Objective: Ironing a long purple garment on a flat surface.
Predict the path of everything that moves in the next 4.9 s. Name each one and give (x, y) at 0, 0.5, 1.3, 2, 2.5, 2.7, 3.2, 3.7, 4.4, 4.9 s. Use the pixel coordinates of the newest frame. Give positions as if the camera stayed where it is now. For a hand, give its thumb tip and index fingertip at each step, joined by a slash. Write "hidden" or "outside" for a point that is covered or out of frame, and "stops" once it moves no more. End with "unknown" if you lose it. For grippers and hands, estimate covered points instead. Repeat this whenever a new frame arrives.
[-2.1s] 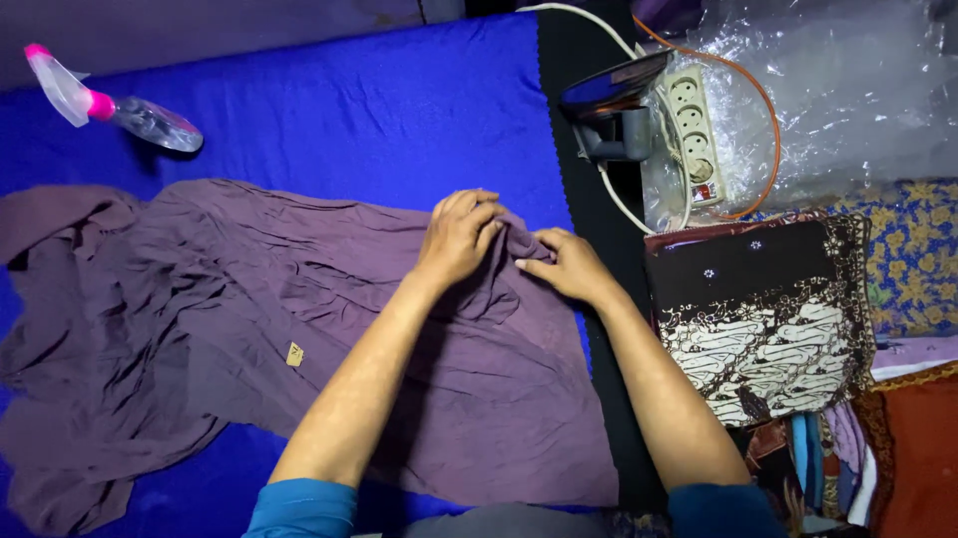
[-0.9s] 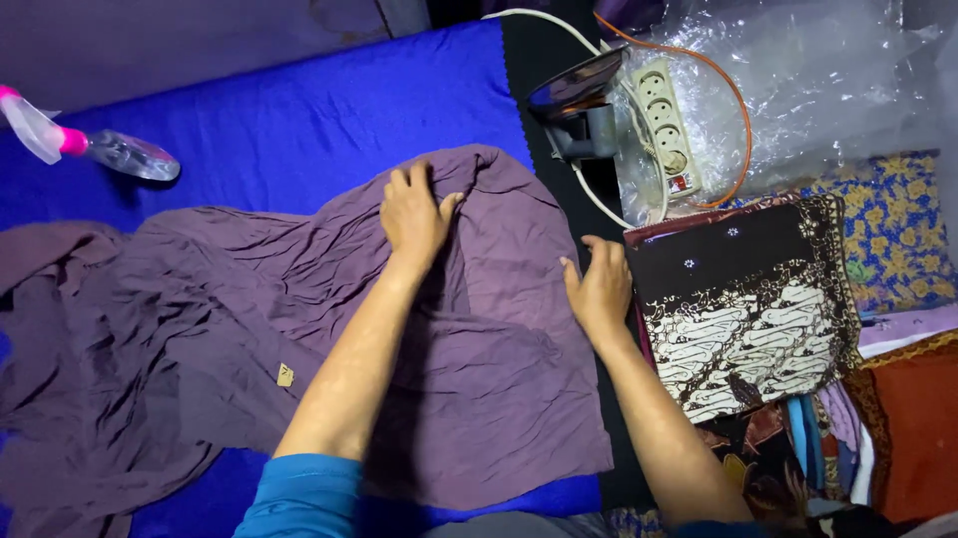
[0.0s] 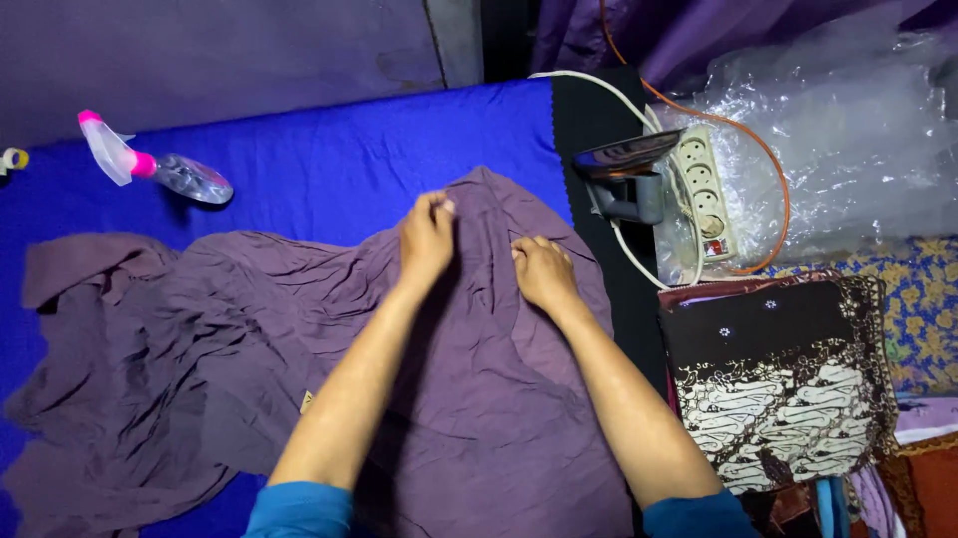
long purple garment: (322, 344) (321, 347) (321, 350) (358, 350) (332, 349) (327, 352) (326, 357) (312, 368) (283, 381) (276, 384)
left hand: (453, 204)/(444, 199) (448, 217)/(453, 234) (469, 212)/(465, 225) (390, 202)/(378, 202) (496, 320)/(492, 296) (525, 376)/(518, 352) (537, 489)/(535, 461) outside outside outside
right hand: (515, 250)/(514, 244) (493, 253)/(489, 252) (482, 221)/(483, 245) (536, 184)/(544, 177) (581, 299)/(596, 280) (608, 308)/(617, 300) (597, 386)/(610, 387) (606, 495)/(626, 492) (606, 511)/(626, 502) (610, 512)/(623, 505)

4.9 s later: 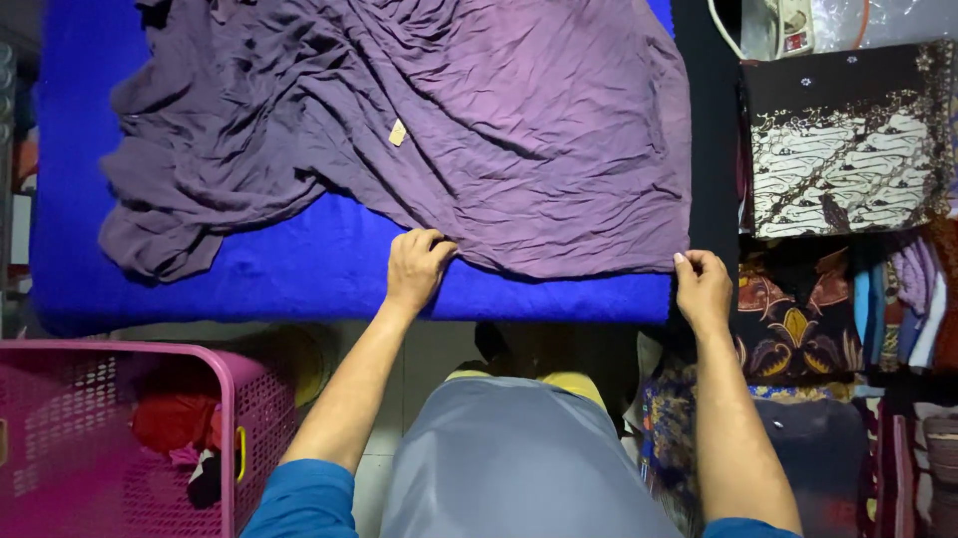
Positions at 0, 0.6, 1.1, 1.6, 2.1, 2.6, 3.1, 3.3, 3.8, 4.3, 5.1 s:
long purple garment: (407, 78) (399, 79) (385, 85) (377, 95) (383, 105) (368, 106) (351, 107) (346, 104) (339, 99) (325, 65) (255, 47)
left hand: (450, 254)/(452, 245) (395, 218)/(390, 222) (361, 191)/(364, 197) (327, 241)/(336, 249) (350, 238)/(356, 251) (352, 240)/(359, 257) (184, 217)/(202, 232) (142, 232)/(161, 237) (188, 261)/(197, 271) (165, 217)/(129, 221) (65, 248)/(16, 263)
right hand: (676, 257)/(686, 258) (512, 276)/(519, 262) (530, 263)/(536, 263) (517, 279)/(525, 270) (427, 275)/(428, 269) (371, 257)/(365, 249) (371, 260)/(364, 252) (365, 264)/(353, 255) (332, 256)/(339, 243) (187, 115)/(156, 75) (99, 90)/(89, 78)

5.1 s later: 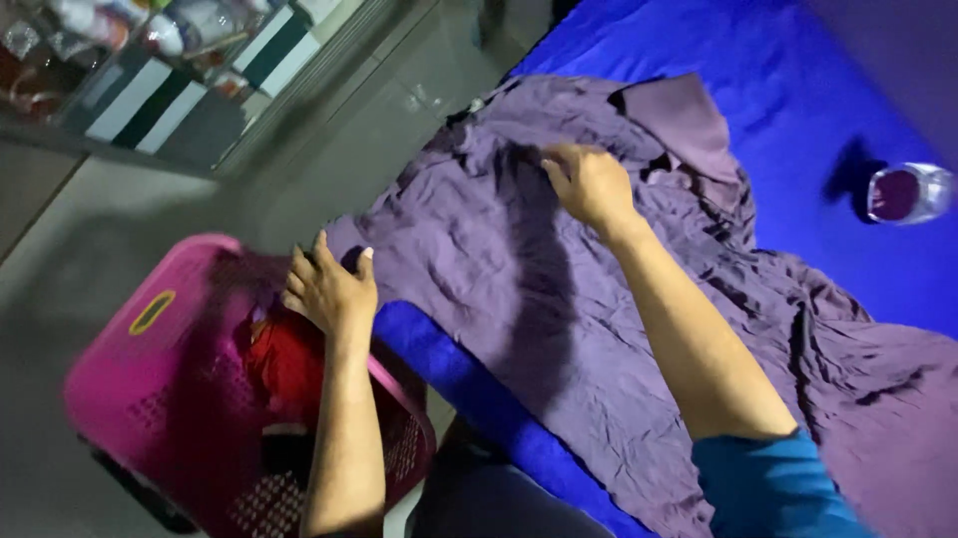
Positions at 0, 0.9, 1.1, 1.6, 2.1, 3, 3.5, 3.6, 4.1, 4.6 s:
long purple garment: (763, 351) (693, 299) (697, 291) (686, 314) (690, 291) (696, 331) (702, 340) (709, 338) (721, 334) (708, 325)
left hand: (371, 253)/(322, 233) (546, 81)/(523, 73) (545, 77)/(523, 69) (583, 79)/(562, 53) (587, 18)/(569, 24) (702, 132)/(725, 105) (750, 176)/(762, 145) (751, 162)/(760, 131) (754, 121)/(750, 115) (792, 193)/(805, 170)
right hand: (546, 169)/(546, 147) (724, 2)/(734, 10) outside (682, 142)/(728, 116) (741, 99)/(756, 92) (837, 296)/(850, 287) (939, 359)/outside outside outside (842, 209)/(903, 200)

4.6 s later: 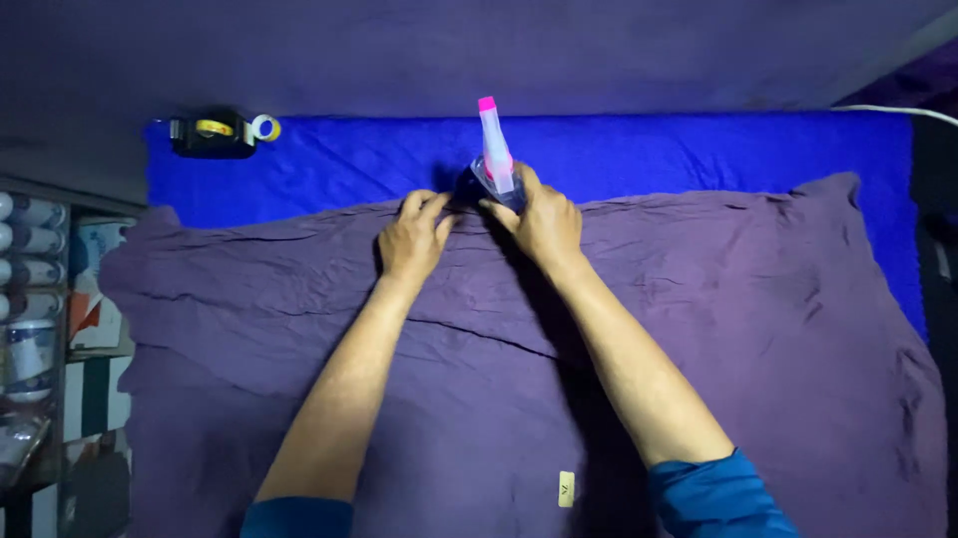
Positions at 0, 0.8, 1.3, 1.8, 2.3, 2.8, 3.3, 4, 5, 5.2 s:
long purple garment: (497, 377) (497, 365) (490, 346) (498, 336) (531, 330) (544, 323) (512, 326) (492, 348) (488, 340) (502, 346)
clear spray bottle with pink nozzle: (498, 173) (450, 87) stops
left hand: (455, 220)/(446, 196) (449, 195)/(438, 191) (452, 172)/(439, 159) (446, 160)/(435, 154) (634, 157)/(621, 149) (619, 142)/(598, 121) (560, 134)/(547, 130) (401, 194)/(388, 181) (635, 365)/(607, 302) (649, 365)/(622, 303)
right hand: (486, 211)/(521, 161) (537, 189)/(548, 177) (776, 164)/(784, 155) (852, 143)/(854, 147) (855, 129)/(848, 134) (787, 130)/(799, 107) (795, 116)/(804, 118) (621, 165)/(630, 148) (744, 260)/(778, 230) (759, 298)/(790, 269)

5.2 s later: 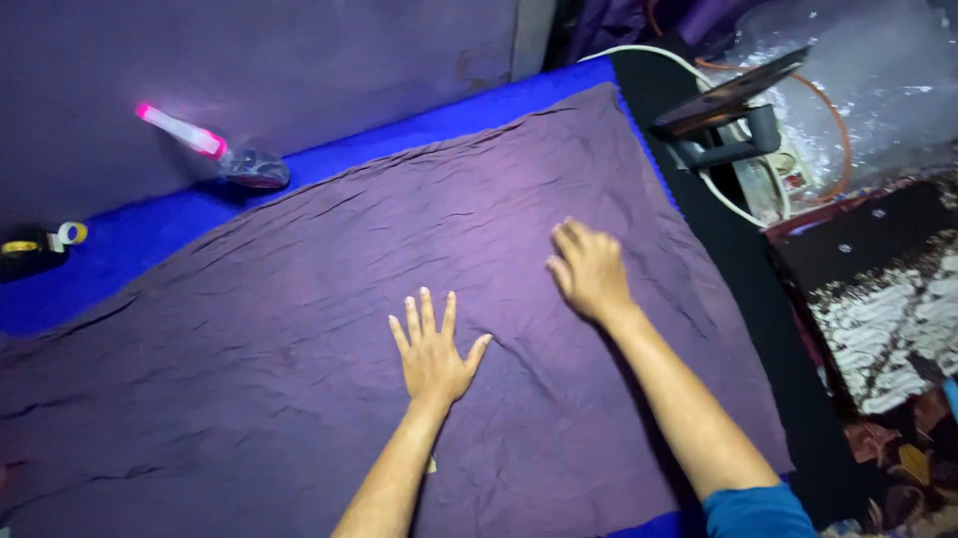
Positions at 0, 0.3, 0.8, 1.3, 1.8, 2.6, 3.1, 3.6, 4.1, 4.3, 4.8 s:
long purple garment: (344, 359) (375, 377) (441, 330) (479, 304) (478, 250) (459, 235) (467, 231) (479, 232) (462, 265) (472, 281) (502, 308)
left hand: (488, 336)/(448, 291) (502, 333)/(459, 289) (602, 269)/(608, 243) (667, 221)/(667, 215) (598, 123)/(606, 101) (596, 103)/(579, 110) (605, 82)/(590, 72) (612, 86)/(601, 67) (664, 209)/(639, 163) (669, 215)/(641, 168) (686, 240)/(681, 230)
right hand: (559, 251)/(570, 219) (661, 241)/(674, 223) (690, 259)/(701, 251) (667, 261)/(680, 254) (664, 211)/(677, 200) (660, 204)/(671, 199) (660, 212)/(671, 217) (667, 238)/(684, 228) (672, 278)/(693, 271) (693, 322)/(718, 327) (743, 386)/(750, 387)

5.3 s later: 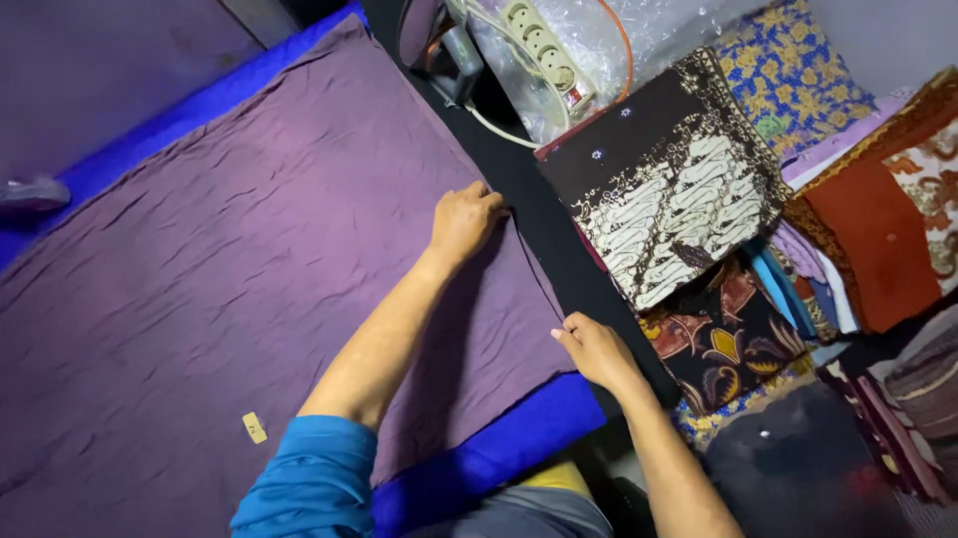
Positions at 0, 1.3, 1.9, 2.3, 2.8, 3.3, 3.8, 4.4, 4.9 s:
long purple garment: (180, 329) (159, 441) (143, 460) (142, 442) (167, 430) stops
gray clothes iron: (437, 42) (437, 42) (437, 42) (437, 42) (437, 42) (507, 50) (435, 262) (463, 262) (517, 256)
left hand: (505, 214)/(500, 209) (386, 478)/(397, 470) (392, 480)/(385, 480) (390, 491)/(376, 505) (441, 389)/(390, 361) (425, 356)/(367, 327) (424, 346)/(368, 321) (418, 349)/(369, 322) (428, 361)/(400, 341)
right hand: (554, 334)/(569, 335) (473, 461)/(465, 443) (473, 454)/(479, 443) (518, 369)/(534, 365) (492, 316)/(499, 276) (523, 71)/(559, 48) (433, 259)/(469, 235) (450, 247)/(487, 236) (504, 236)/(541, 233)

